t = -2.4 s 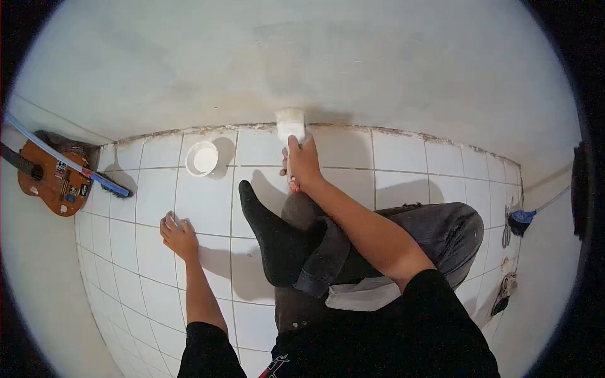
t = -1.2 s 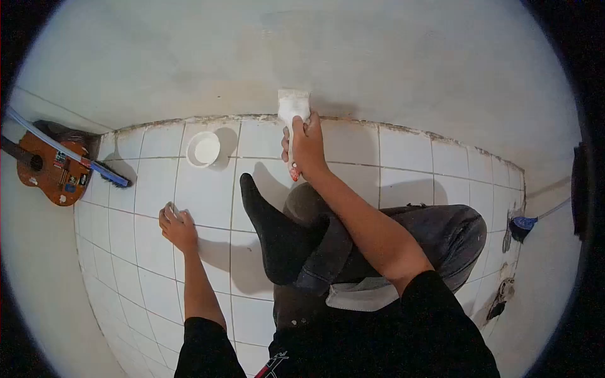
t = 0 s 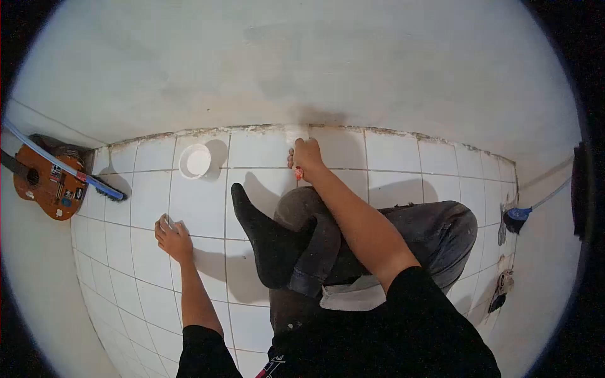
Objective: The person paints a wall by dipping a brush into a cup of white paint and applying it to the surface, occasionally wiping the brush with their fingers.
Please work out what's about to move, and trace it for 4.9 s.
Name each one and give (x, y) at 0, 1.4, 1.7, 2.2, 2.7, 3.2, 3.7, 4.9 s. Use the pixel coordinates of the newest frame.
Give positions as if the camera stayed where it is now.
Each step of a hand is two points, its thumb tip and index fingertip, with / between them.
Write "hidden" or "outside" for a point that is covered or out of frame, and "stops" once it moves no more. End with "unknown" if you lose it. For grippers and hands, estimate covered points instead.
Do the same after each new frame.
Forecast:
wide white paintbrush with red-tipped handle: (298, 144) (244, 142) (232, 135) (178, 137) (178, 152) (178, 151) (217, 125) (271, 156)
right hand: (295, 138)/(296, 146) (254, 159)/(256, 124) (239, 154)/(240, 125) (170, 133)/(183, 125) (171, 148)/(182, 138) (171, 144)/(183, 136) (227, 122)/(221, 117) (269, 150)/(269, 155)

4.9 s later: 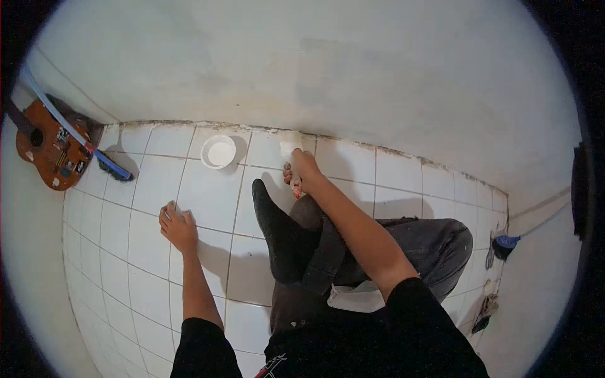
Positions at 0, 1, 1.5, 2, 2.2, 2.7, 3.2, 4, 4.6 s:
right hand: (291, 153)/(290, 158) (296, 153)/(299, 155) (297, 150)/(300, 151) (283, 158)/(287, 156) (293, 152)/(297, 154) (299, 151)/(302, 155) (300, 146)/(304, 146) (303, 145)/(311, 144) (299, 149)/(304, 152)

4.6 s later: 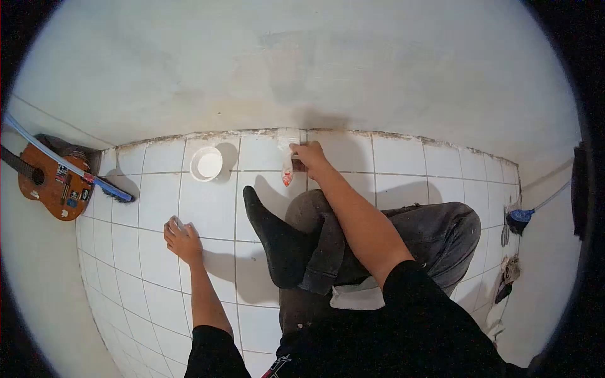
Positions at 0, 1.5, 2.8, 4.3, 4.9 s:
wide white paintbrush with red-tipped handle: (287, 153) (247, 144) (242, 136) (256, 123) (254, 113)
right hand: (290, 146)/(296, 149) (248, 155)/(248, 127) (249, 142)/(253, 126) (252, 125)/(259, 123) (242, 126)/(268, 97)

